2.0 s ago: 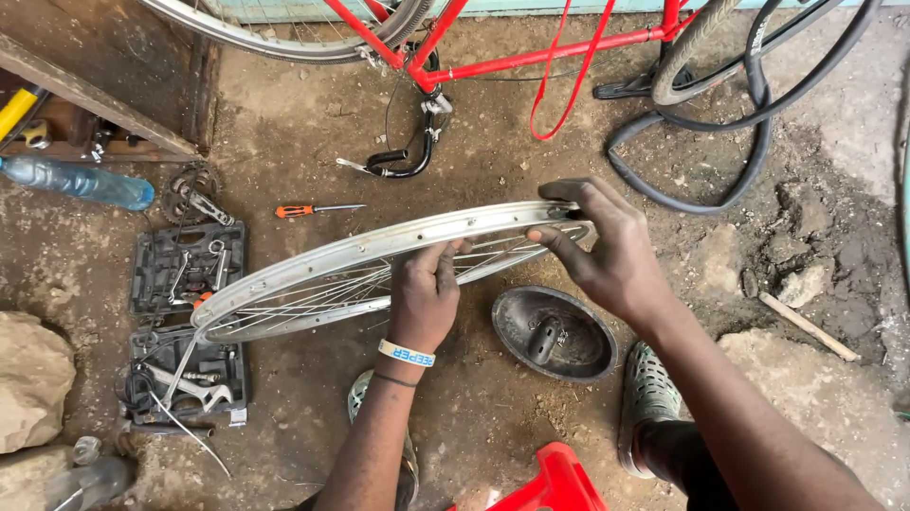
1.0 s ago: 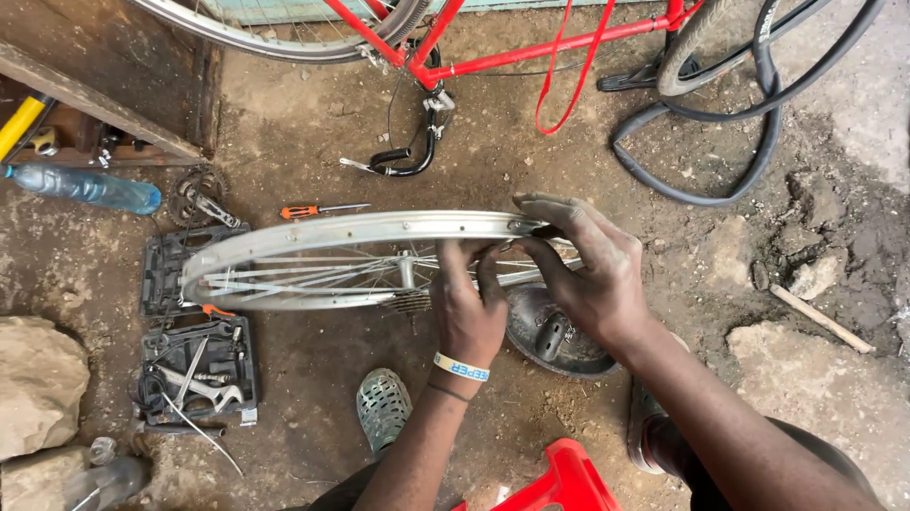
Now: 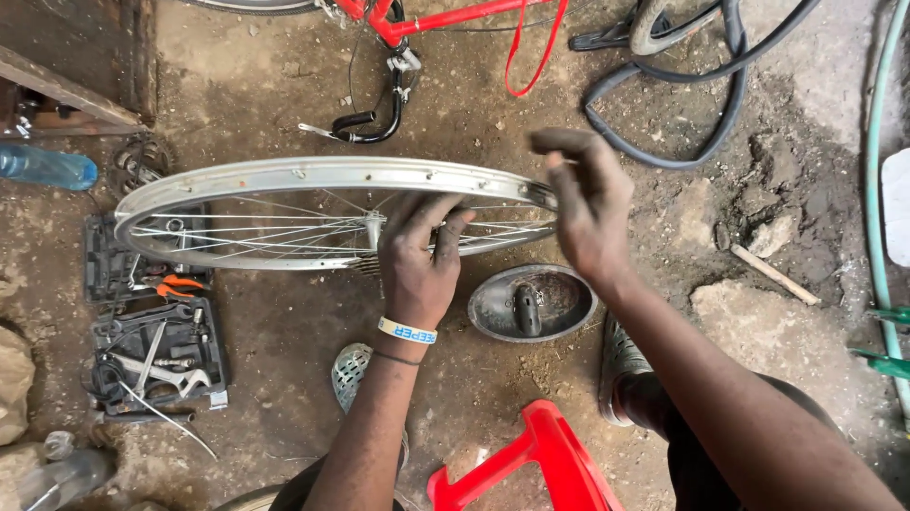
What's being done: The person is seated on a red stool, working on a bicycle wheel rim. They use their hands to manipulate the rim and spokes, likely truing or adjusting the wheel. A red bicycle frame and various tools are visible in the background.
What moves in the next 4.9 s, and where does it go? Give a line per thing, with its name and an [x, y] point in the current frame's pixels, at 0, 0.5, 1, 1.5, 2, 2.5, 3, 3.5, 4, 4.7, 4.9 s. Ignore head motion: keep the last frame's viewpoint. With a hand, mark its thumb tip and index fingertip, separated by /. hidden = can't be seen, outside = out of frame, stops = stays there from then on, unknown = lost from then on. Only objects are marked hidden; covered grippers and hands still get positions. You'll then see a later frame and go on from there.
silver spoked bicycle wheel without tire: [338, 216] [354, 221] [323, 269] [313, 273] [317, 241] [350, 212] [343, 229] [343, 283] [350, 257] [349, 283] [348, 282]
dark oval metal parts dish: [533, 304] [533, 304] [521, 309] [507, 360] stops
left hand: [462, 207]/[470, 186] [483, 217]/[476, 182] [429, 202]/[415, 159] [424, 201]/[432, 191] [433, 210]/[451, 192] [436, 214]/[456, 204] [437, 218]/[457, 209] [468, 233]/[485, 251] [472, 232]/[497, 209] [468, 239]/[492, 223] [472, 247]/[498, 224]
right hand: [546, 153]/[532, 138] [575, 175]/[566, 183] [535, 287]/[526, 269] [506, 329]/[503, 327] [580, 219]/[586, 210] [480, 195]/[480, 195] [485, 195]/[479, 204] [472, 203]/[497, 206] [487, 210]/[504, 207] [492, 211]/[507, 205] [502, 213]/[501, 204]

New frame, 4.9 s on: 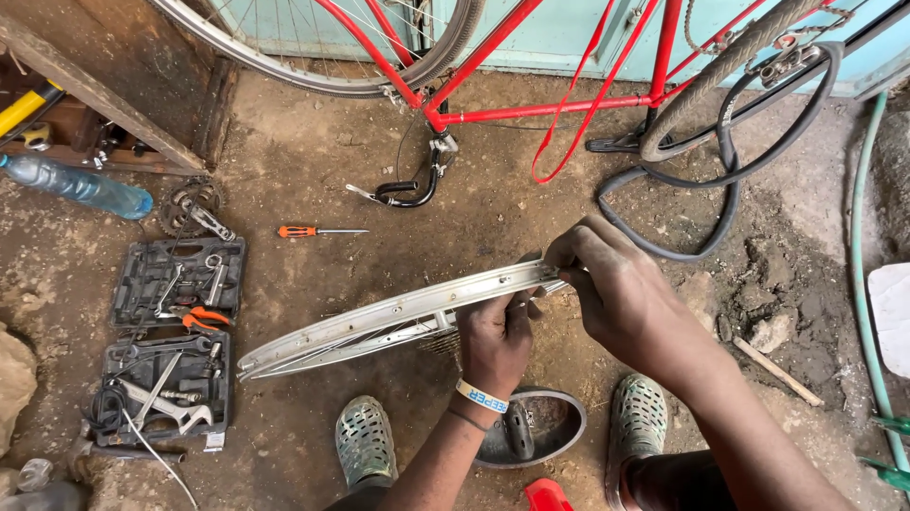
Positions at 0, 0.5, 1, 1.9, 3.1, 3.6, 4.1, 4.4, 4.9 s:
silver spoked bicycle wheel without tire: [412, 318] [412, 317] [413, 319] [418, 320] [425, 323] [423, 322] [442, 302] stops
left hand: [519, 300]/[544, 282] [519, 288]/[541, 274] [525, 292]/[544, 279] [530, 288]/[551, 278] [532, 290]/[549, 280] [533, 287]/[551, 276] [517, 266]/[530, 261] [511, 269]/[522, 260] [505, 275]/[516, 265]
right hand: [553, 272]/[553, 264] [558, 269]/[565, 269] [560, 279]/[563, 263] [561, 274]/[565, 261] [559, 264]/[570, 261] [558, 268]/[564, 262] [540, 332]/[541, 338] [536, 435]/[537, 431] [593, 275]/[598, 281]

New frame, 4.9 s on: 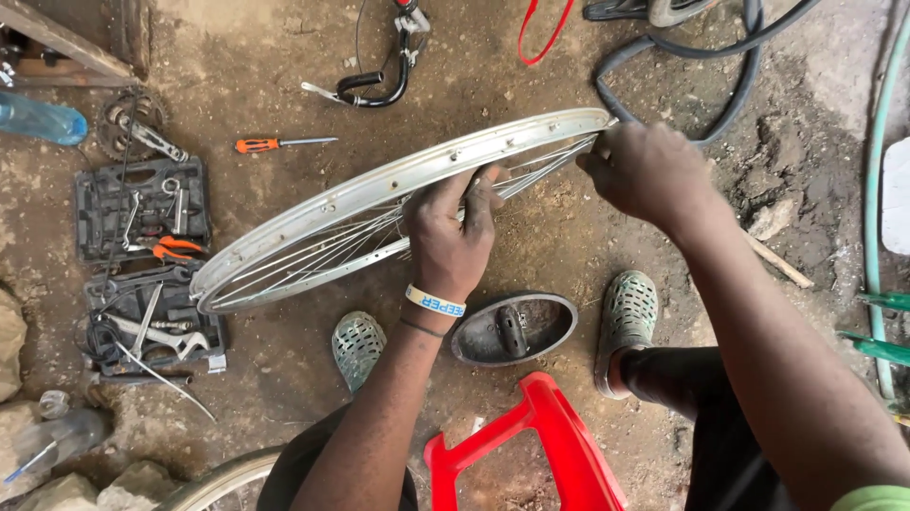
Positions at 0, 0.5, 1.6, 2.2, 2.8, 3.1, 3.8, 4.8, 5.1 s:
silver spoked bicycle wheel without tire: [405, 212] [394, 216] [405, 174] [408, 164] [399, 162] [414, 152] [410, 174] [389, 192] [389, 178]
left hand: [484, 172]/[497, 158] [478, 173]/[497, 166] [340, 180]/[350, 187] [209, 191]/[120, 203] [512, 157]/[515, 123] [456, 142]/[472, 120] [481, 171]/[455, 164] [487, 175]/[509, 148] [479, 177]/[503, 147]
right hand: [591, 167]/[595, 173] [499, 145]/[496, 141] [538, 126]/[554, 112] [537, 128]/[544, 97] [527, 153]/[508, 113] [539, 154]/[544, 108] [505, 147]/[515, 139] [501, 132]/[528, 125] [505, 134]/[524, 121]

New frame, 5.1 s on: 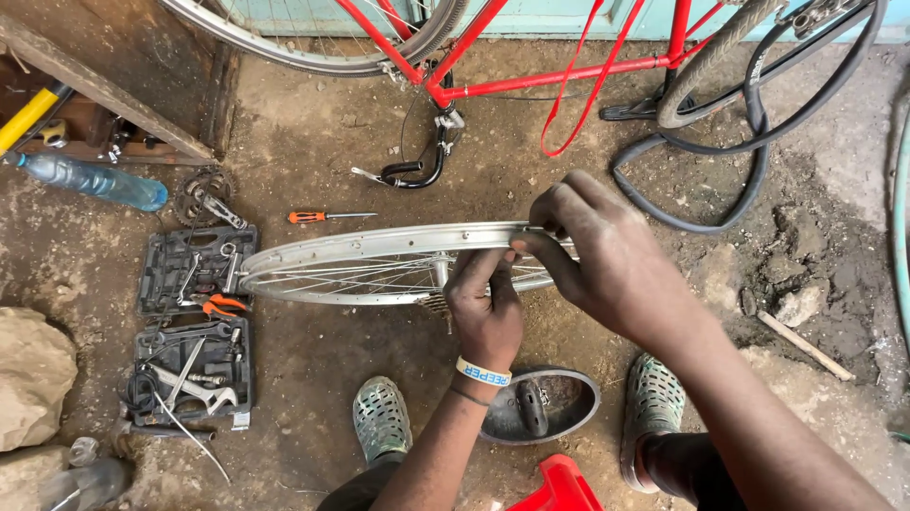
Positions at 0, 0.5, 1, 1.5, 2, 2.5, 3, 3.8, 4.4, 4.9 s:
silver spoked bicycle wheel without tire: [422, 265] [426, 256] [425, 261] [427, 258] [420, 261] [422, 259] [424, 259] [408, 257] [430, 260] [441, 293]
left hand: [499, 265]/[520, 242] [512, 248]/[508, 212] [516, 249]/[524, 221] [522, 250]/[528, 222] [513, 250]/[514, 220] [515, 250]/[518, 223] [500, 243]/[500, 212] [465, 228]/[463, 198] [481, 251]/[486, 247] [462, 285]/[474, 286]
right hand: [520, 237]/[536, 227] [518, 229]/[533, 231] [532, 232]/[526, 235] [541, 237]/[533, 239] [525, 229]/[545, 226] [520, 231]/[550, 230] [528, 299]/[528, 298] [581, 349]/[578, 338] [562, 254]/[597, 235] [553, 255]/[566, 237]

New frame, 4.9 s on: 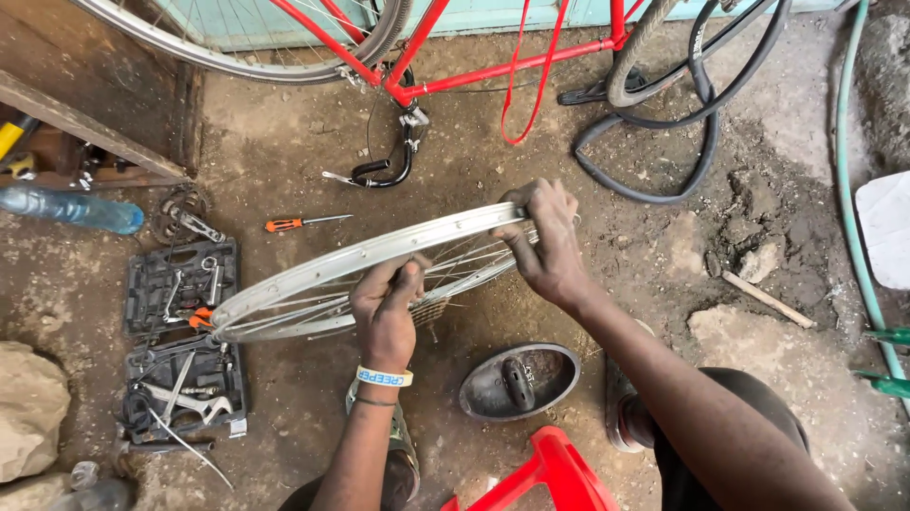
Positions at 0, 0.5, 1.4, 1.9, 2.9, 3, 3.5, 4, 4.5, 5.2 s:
silver spoked bicycle wheel without tire: [398, 273] [416, 277] [506, 237] [530, 235] [492, 254] [488, 253] [474, 270] [465, 285] [459, 294] [470, 297]
left hand: [415, 262]/[428, 263] [417, 255]/[437, 250] [368, 274]/[360, 273] [521, 270]/[512, 243] [491, 262]/[484, 247] [492, 259]/[492, 248] [494, 262]/[509, 251] [486, 269]/[495, 261] [472, 265]/[476, 251] [468, 271]/[480, 259]
right hand: [497, 228]/[508, 211] [488, 250]/[505, 220] [523, 220]/[554, 200] [546, 223]/[562, 202] [536, 244]/[559, 210] [537, 239]/[557, 207] [508, 242]/[526, 240] [514, 256]/[500, 248] [511, 241]/[458, 245] [500, 238]/[459, 251]

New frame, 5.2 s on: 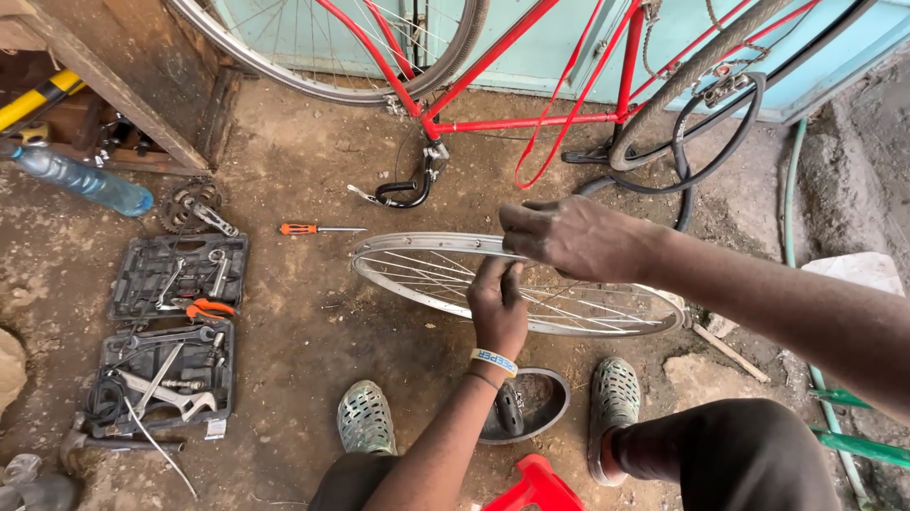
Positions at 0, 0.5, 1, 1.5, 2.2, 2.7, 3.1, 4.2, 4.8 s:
silver spoked bicycle wheel without tire: [515, 287] [496, 274] [461, 271] [479, 268] [501, 263] [510, 263] [513, 264] [519, 264] [525, 267]
left hand: [512, 266]/[525, 256] [512, 270]/[525, 247] [501, 262]/[514, 245] [506, 259]/[520, 251] [519, 261]/[531, 253] [526, 262]/[538, 259] [523, 274]/[540, 255] [528, 278]/[544, 257] [535, 281]/[550, 259]
right hand: [554, 235]/[513, 245] [561, 229]/[525, 234] [542, 221]/[498, 213] [542, 223]/[515, 215] [564, 228]/[524, 223] [553, 229]/[529, 229] [545, 236]/[537, 238] [543, 232]/[558, 236] [566, 233]/[562, 249]

